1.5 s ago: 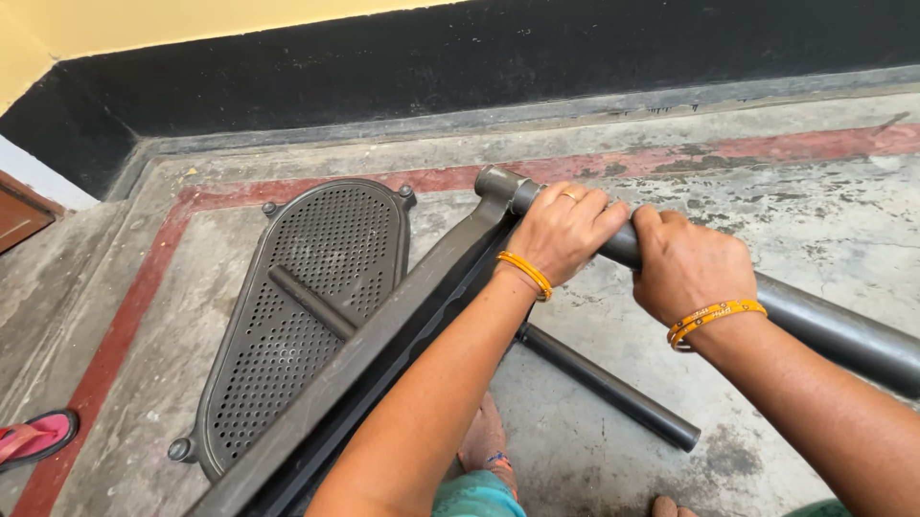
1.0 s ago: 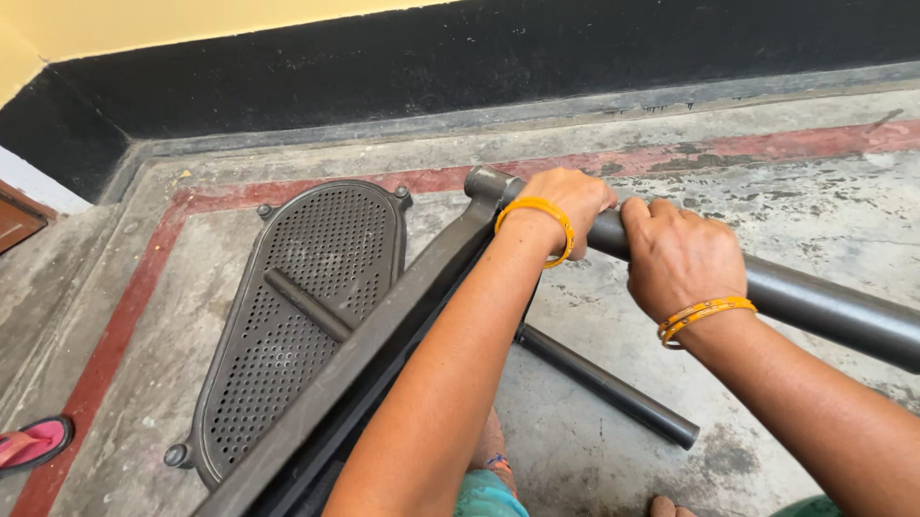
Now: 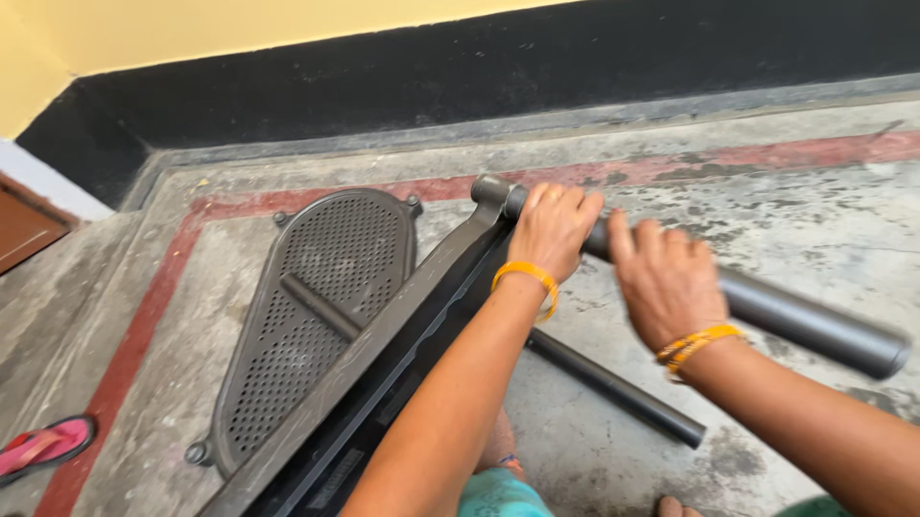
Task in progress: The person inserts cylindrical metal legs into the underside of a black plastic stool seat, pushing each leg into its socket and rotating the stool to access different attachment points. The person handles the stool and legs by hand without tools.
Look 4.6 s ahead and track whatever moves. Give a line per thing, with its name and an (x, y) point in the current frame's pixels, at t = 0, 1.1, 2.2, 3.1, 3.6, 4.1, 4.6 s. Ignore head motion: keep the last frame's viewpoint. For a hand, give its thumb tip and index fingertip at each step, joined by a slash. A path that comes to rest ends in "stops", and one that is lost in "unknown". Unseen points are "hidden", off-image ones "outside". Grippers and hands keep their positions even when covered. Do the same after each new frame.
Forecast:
left hand: (578, 234)/(595, 216) (511, 235)/(495, 163) (486, 221)/(480, 224) stops
right hand: (637, 265)/(629, 223) (621, 277)/(617, 248) (568, 222)/(569, 212) (550, 223)/(555, 213) (547, 216)/(551, 204) (543, 254)/(558, 235) (559, 239)/(564, 224)

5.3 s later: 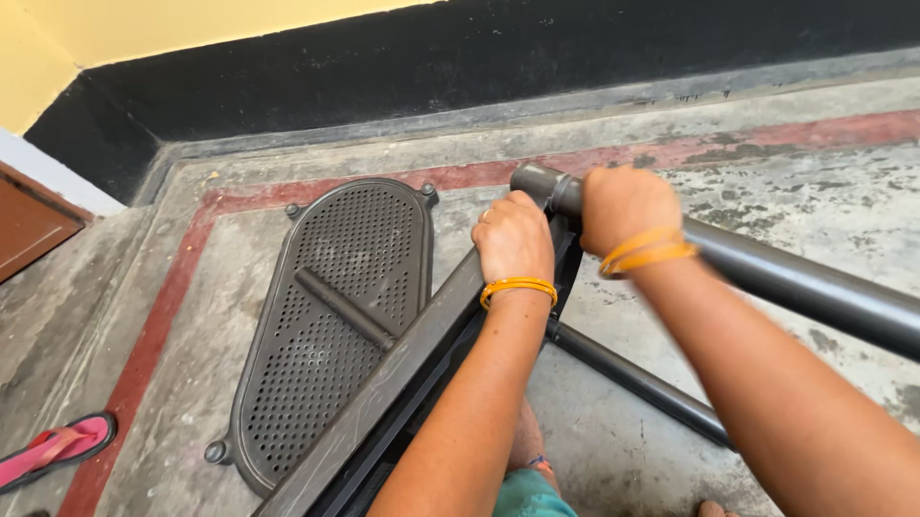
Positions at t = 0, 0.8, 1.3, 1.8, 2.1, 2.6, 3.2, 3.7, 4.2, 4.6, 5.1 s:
black plastic stool seat: (407, 388) (409, 396) (416, 390) (415, 376) (410, 398) (461, 332) stops
dark grey cylindrical stool leg: (747, 266) (781, 274) (779, 282) (739, 237) (763, 258) (800, 274) (775, 277) (768, 268) (725, 240) (765, 271) (745, 258)
left hand: (519, 207)/(510, 210) (535, 225)/(516, 206) (536, 209)/(521, 159) (531, 196)/(507, 167) (591, 208)/(588, 174) (673, 215)/(670, 225) (632, 240)/(662, 217) (673, 211)/(670, 220) (598, 241)/(627, 227) (659, 228)/(677, 200) (648, 212)/(654, 215)
right hand: (602, 214)/(606, 199) (666, 269)/(667, 204) (655, 222)/(653, 204) (647, 251)/(644, 225) (634, 248)/(647, 216) (732, 270)/(740, 250) (683, 299)/(697, 274) (709, 241)/(715, 241) (652, 268)/(668, 251) (667, 279)/(683, 245) (692, 241)/(698, 229)

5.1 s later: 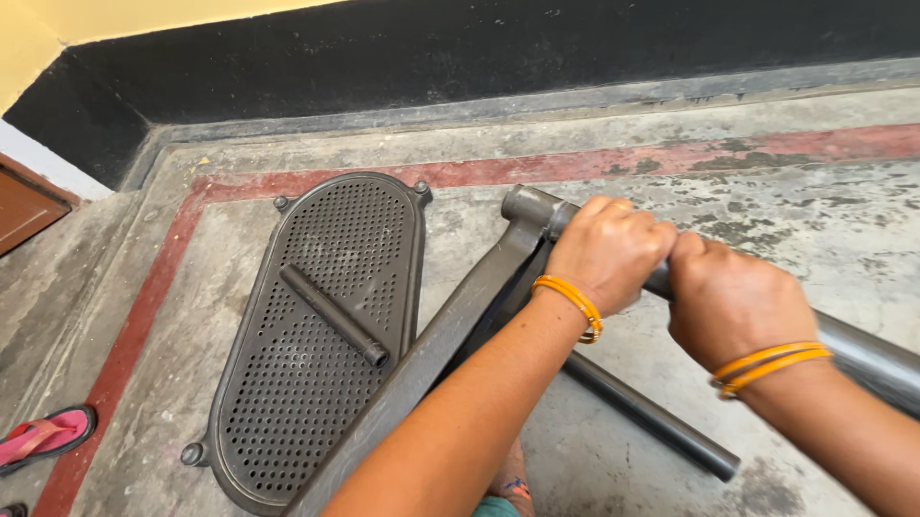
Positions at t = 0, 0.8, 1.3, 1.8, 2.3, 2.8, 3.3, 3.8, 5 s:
dark grey cylindrical stool leg: (747, 309) (785, 339) (784, 331) (779, 328) (795, 334) (741, 283) (793, 326) (755, 288) (768, 314)
left hand: (644, 249)/(651, 253) (672, 275)/(689, 267) (649, 269)/(664, 268) (622, 293)/(655, 275) (653, 252)/(661, 257) (599, 268)/(627, 245) (650, 273)/(673, 252) (615, 244)/(632, 237) (651, 252)/(665, 251)
right hand: (691, 283)/(698, 270) (688, 326)/(706, 285) (708, 312)/(719, 287) (673, 342)/(691, 312) (710, 290)/(716, 288) (667, 305)/(663, 270) (706, 321)/(721, 276) (701, 288)/(703, 266) (717, 298)/(729, 282)

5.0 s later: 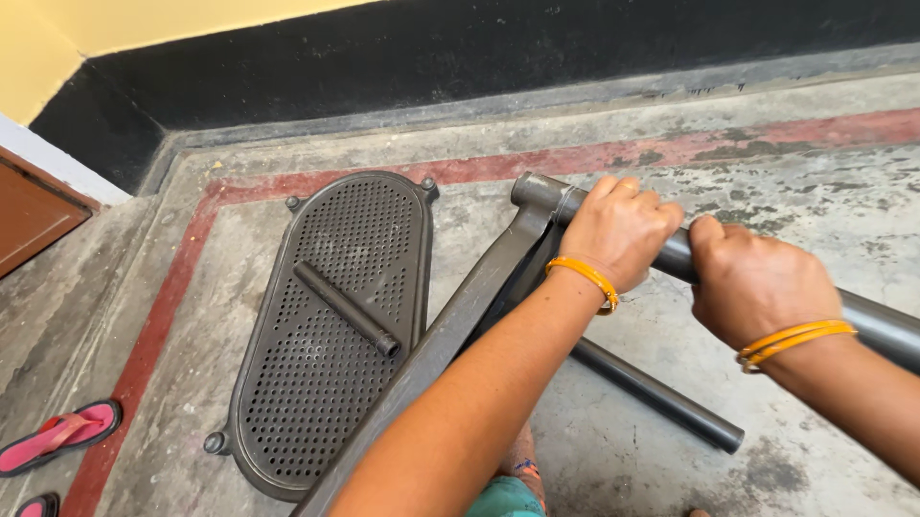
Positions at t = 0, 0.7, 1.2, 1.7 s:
black plastic stool seat: (421, 371) (421, 371) (394, 462) (425, 466)
left hand: (645, 230)/(658, 229) (619, 265)/(651, 242) (379, 465)/(361, 370) (494, 336)/(441, 277)
right hand: (707, 271)/(718, 255) (672, 312)/(686, 278) (665, 304)/(668, 218) (692, 316)/(719, 233)

